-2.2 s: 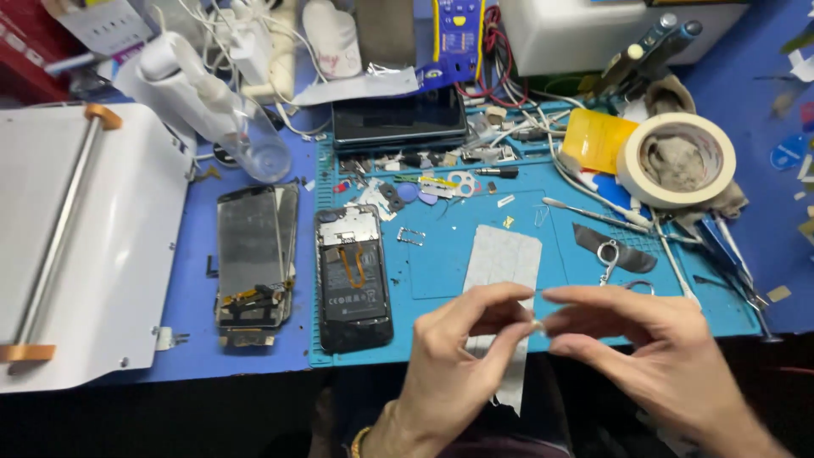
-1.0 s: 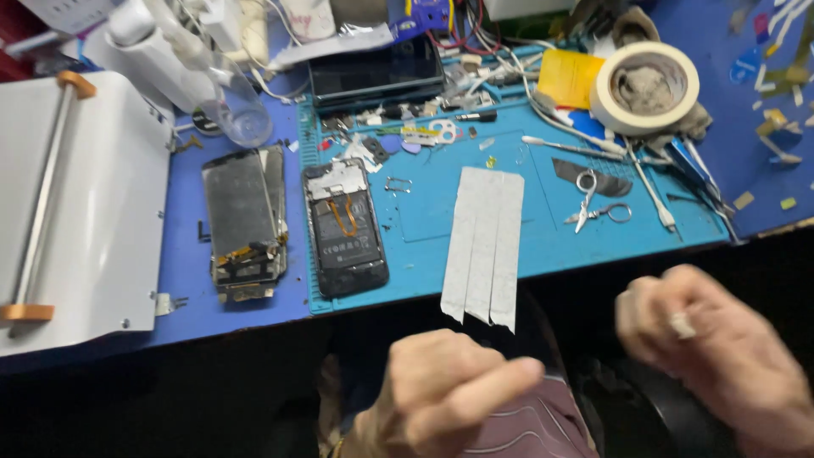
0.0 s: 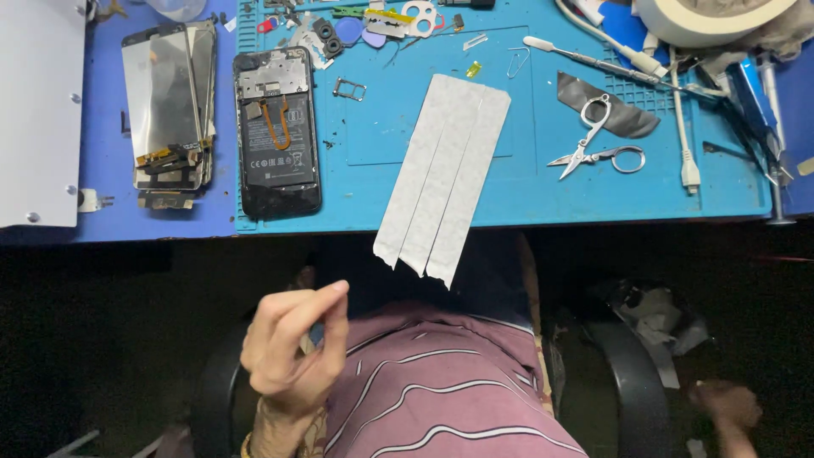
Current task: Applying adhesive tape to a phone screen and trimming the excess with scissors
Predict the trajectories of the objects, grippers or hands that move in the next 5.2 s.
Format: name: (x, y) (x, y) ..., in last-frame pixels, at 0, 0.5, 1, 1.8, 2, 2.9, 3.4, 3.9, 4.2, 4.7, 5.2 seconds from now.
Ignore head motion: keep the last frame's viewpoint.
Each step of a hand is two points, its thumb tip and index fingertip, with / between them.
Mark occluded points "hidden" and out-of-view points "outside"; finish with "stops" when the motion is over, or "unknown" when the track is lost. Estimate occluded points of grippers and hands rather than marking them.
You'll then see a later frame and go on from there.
phone screen covered in masking tape: (444, 177) (444, 177) (462, 173) (397, 93) (447, 175) (438, 235) (429, 223) (427, 221) (426, 219) (433, 218) (440, 224)
small silver folding scissors: (593, 145) (593, 145) (593, 145) (593, 145) (593, 145) (593, 145) (576, 151) (595, 200) (619, 163) (571, 176) (545, 185)
left hand: (338, 290)/(339, 284) (414, 171)/(417, 157) (493, 205)/(413, 93) (402, 143)/(387, 114) (462, 239)/(455, 181) (430, 168)/(520, 194) (422, 131)/(496, 128) (436, 138)/(505, 155) (430, 136)/(504, 147) (440, 140)/(506, 162) (449, 149)/(509, 174)
right hand: (696, 377)/(704, 388) (700, 364)/(712, 362) (742, 298)/(737, 288) (492, 150)/(503, 107) (531, 138)/(543, 96) (565, 124)/(577, 5) (624, 173)/(579, 141) (644, 207)/(600, 169) (620, 168)/(611, 153) (545, 215)/(569, 178) (522, 224)/(551, 179)

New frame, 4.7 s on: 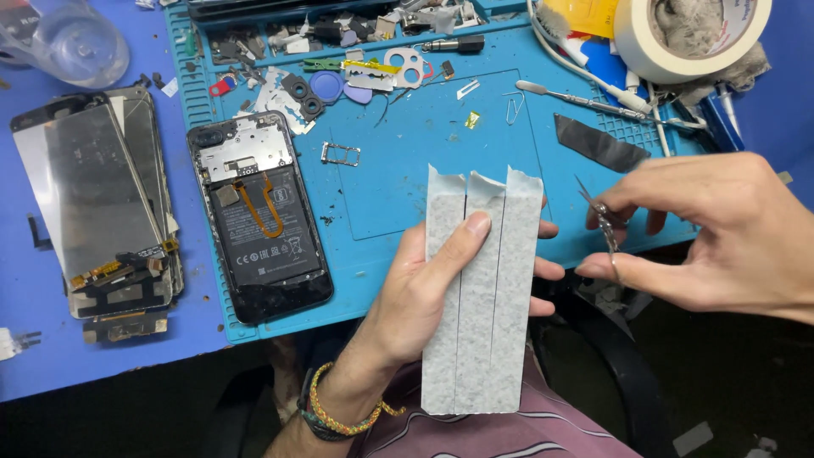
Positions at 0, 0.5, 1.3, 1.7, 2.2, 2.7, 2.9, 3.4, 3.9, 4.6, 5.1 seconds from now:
phone screen covered in masking tape: (480, 295) (485, 298) (482, 307) (483, 309) (485, 314) stops
small silver folding scissors: (604, 224) (578, 235) (577, 235) (595, 237) (598, 247) (602, 238) (597, 242) (587, 245) (594, 233) (577, 237) (579, 235)
left hand: (486, 217)/(542, 220) (492, 222)/(544, 230) (493, 230)/(544, 242) (497, 235)/(549, 242) (507, 248)/(549, 256) (505, 245)/(556, 249) (509, 248)/(552, 256) (517, 257)/(550, 269) (509, 253)/(559, 249) (510, 249)/(550, 261) (510, 249)/(554, 254)
right hand: (585, 267)/(600, 225) (563, 280)/(581, 227) (567, 282)/(594, 226) (589, 283)/(609, 233) (596, 290)/(613, 239) (606, 275)/(636, 235) (602, 284)/(628, 232) (592, 287)/(629, 236) (603, 269)/(629, 229) (581, 276)/(605, 222) (583, 273)/(614, 225)

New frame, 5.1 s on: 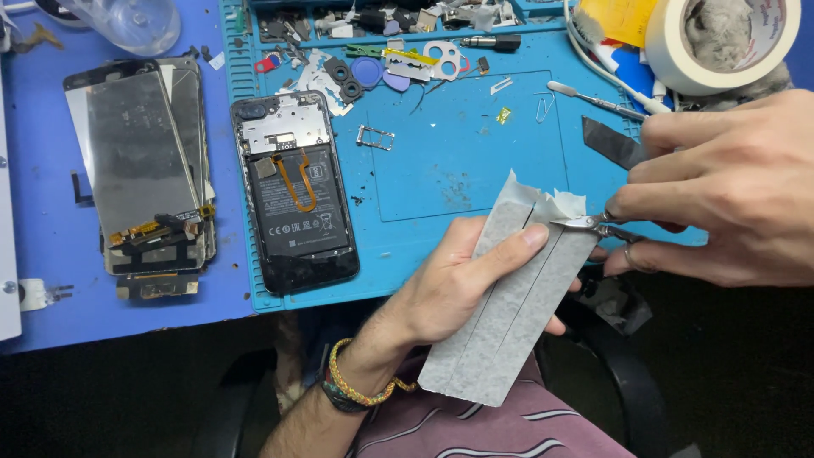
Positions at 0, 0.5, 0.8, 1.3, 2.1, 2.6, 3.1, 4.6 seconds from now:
small silver folding scissors: (602, 228) (592, 234) (594, 224) (582, 227) (591, 234) (583, 231) (584, 232) (569, 215)
left hand: (542, 230)/(578, 242) (532, 228)/(572, 252) (517, 215)/(576, 248) (524, 221)/(573, 260) (523, 225)/(577, 260) (521, 224)/(576, 263) (495, 212)/(570, 268) (506, 196)/(579, 241)
right hand: (605, 263)/(637, 220) (587, 284)/(619, 225) (600, 273)/(626, 227) (589, 281)/(608, 224) (606, 290)/(614, 240) (599, 291)/(607, 234) (592, 285)/(602, 228) (577, 261)/(598, 223)

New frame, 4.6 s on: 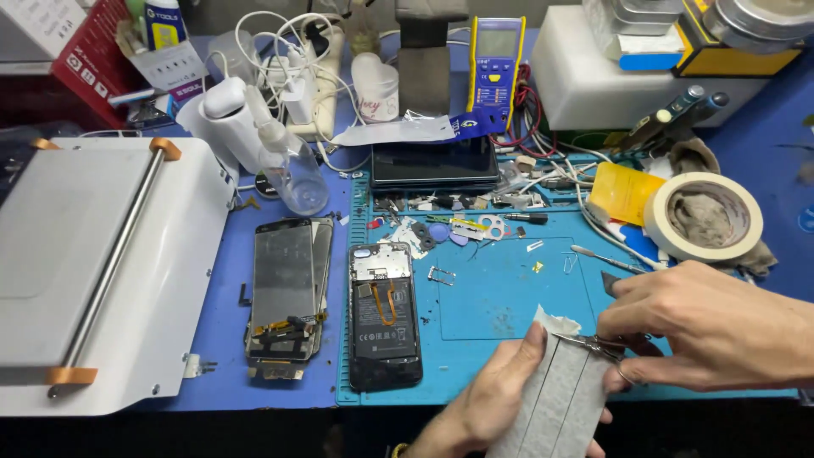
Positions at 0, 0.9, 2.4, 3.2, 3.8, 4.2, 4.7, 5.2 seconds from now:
phone screen covered in masking tape: (555, 410) (553, 410) (557, 422) stops
small silver folding scissors: (595, 346) (628, 339) (663, 297) (620, 362) (620, 355) (624, 296) (610, 315) (616, 339)
ragged masking tape offcut: hidden (599, 329) (646, 268) (596, 337) (592, 330) (622, 268) (602, 289) (618, 320)
left hand: (540, 324)/(606, 369) (555, 324)/(618, 360) (586, 354)/(616, 357) (586, 362)/(592, 380) (585, 362)/(597, 380) (588, 364)/(601, 379) stops
right hand: (605, 385)/(621, 355) (651, 379)/(618, 319) (663, 364)/(666, 286) (639, 418)/(632, 357) (640, 408)/(641, 358) (610, 336)/(616, 320) (601, 349)/(598, 330) (614, 351)/(617, 330)

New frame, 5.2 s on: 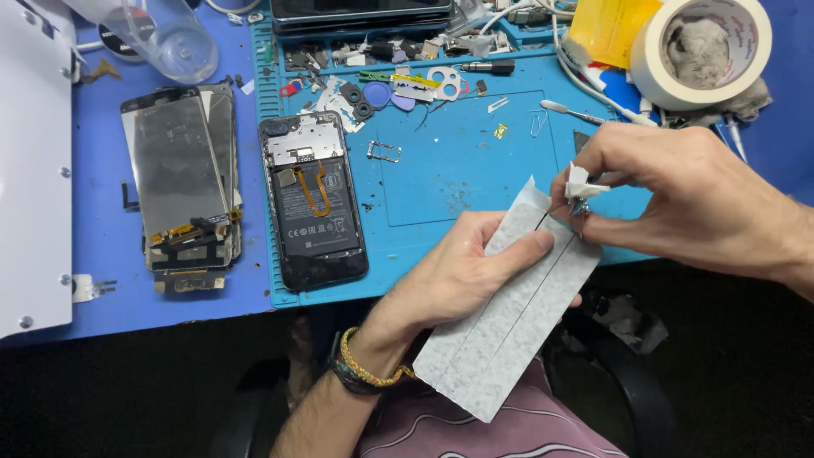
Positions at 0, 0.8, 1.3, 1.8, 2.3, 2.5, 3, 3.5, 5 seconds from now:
phone screen covered in masking tape: (506, 308) (516, 313) (529, 310) (525, 299) (529, 307) (527, 309) (525, 305) (517, 304) (521, 314)
small silver folding scissors: (579, 207) (655, 159) (631, 187) (613, 197) (583, 216) (581, 211) (621, 198) (593, 217) (597, 212)
ragged masking tape offcut: (582, 184) (676, 118) (642, 152) (606, 158) (566, 198) (562, 201) (557, 182) (567, 199) hidden
left hand: (550, 237)/(559, 255) (550, 240)/(563, 251) (545, 225)/(565, 244) (533, 212)/(542, 236) (554, 226)/(576, 212) (553, 225)/(575, 216) (539, 217)/(559, 204) (537, 215)/(555, 194) (549, 222)/(551, 176)
right hand: (574, 220)/(580, 196) (621, 179)/(629, 177) (613, 201)/(606, 192) (596, 235)/(576, 200) (582, 238)/(607, 181) (581, 238)/(613, 183) (630, 245)/(632, 209) (624, 219)/(631, 198) (659, 190)/(656, 193)

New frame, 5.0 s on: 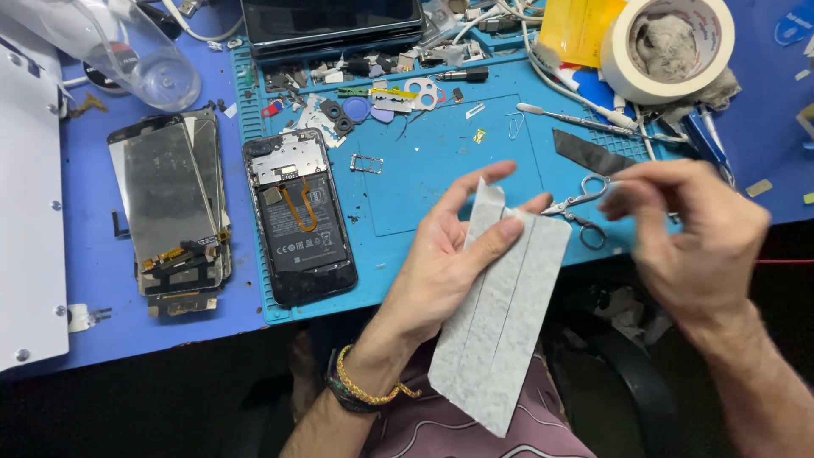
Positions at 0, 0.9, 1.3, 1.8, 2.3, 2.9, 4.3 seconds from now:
phone screen covered in masking tape: (500, 316) (512, 299) (512, 290) (497, 296) (498, 290) stops
small silver folding scissors: (575, 211) (575, 211) (575, 211) (575, 211) (577, 213) (597, 188) (552, 224)
left hand: (518, 224)/(521, 178) (523, 219)/(494, 177) (513, 214)/(497, 177) (496, 215)/(526, 208) (500, 211)/(533, 196) (505, 219)/(532, 207) (515, 229)/(505, 254)
right hand: (627, 185)/(625, 188) (682, 330)/(675, 329) (569, 321)/(554, 296) (599, 252)/(584, 245) (610, 235)/(588, 202) (618, 205)/(613, 188) (557, 262)/(569, 215)

